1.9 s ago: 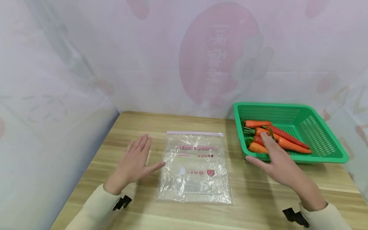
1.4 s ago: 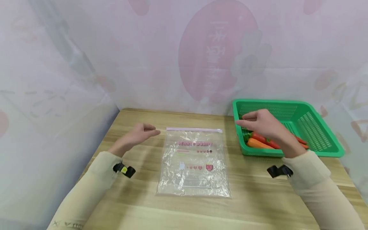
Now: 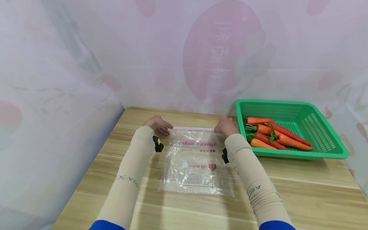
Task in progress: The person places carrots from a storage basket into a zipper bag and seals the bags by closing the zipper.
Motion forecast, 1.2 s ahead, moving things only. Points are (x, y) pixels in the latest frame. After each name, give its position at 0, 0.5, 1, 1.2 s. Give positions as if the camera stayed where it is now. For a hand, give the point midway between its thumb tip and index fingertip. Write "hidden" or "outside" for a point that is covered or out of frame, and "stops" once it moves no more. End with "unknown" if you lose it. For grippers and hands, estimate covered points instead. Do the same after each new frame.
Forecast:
clear plastic zipper bag with pink print: (197, 161) (195, 161) (186, 159) (185, 156)
left hand: (166, 128) (165, 130) (159, 127) (157, 123)

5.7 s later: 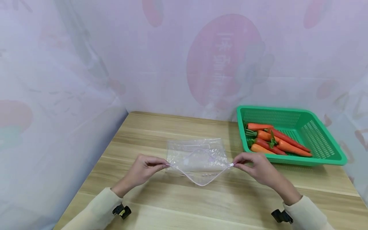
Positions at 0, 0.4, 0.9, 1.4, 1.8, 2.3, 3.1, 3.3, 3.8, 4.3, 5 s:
clear plastic zipper bag with pink print: (197, 160) (197, 164) (195, 162) (195, 162) (195, 158) (196, 158) (186, 163) (185, 164) (184, 167) (186, 168) (187, 169)
left hand: (163, 166) (167, 175) (176, 160) (190, 164) (187, 156) (189, 157) (179, 152) (177, 153) (170, 155) (180, 157) (184, 157)
right hand: (229, 166) (226, 170) (228, 169) (227, 168) (223, 175) (201, 179) (211, 170) (214, 168) (218, 166) (218, 167) (226, 165)

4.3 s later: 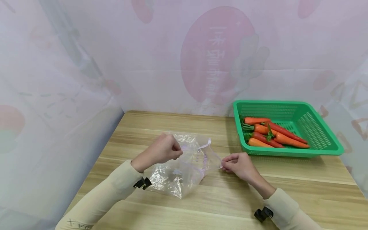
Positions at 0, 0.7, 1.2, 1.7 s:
right hand: (216, 163) (224, 161) (239, 150) (248, 143)

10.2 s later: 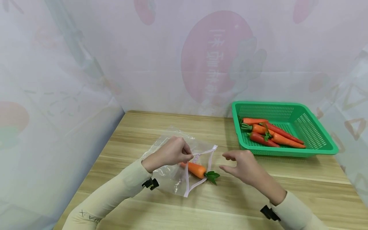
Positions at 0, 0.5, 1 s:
right hand: (216, 161) (236, 152) (257, 147)

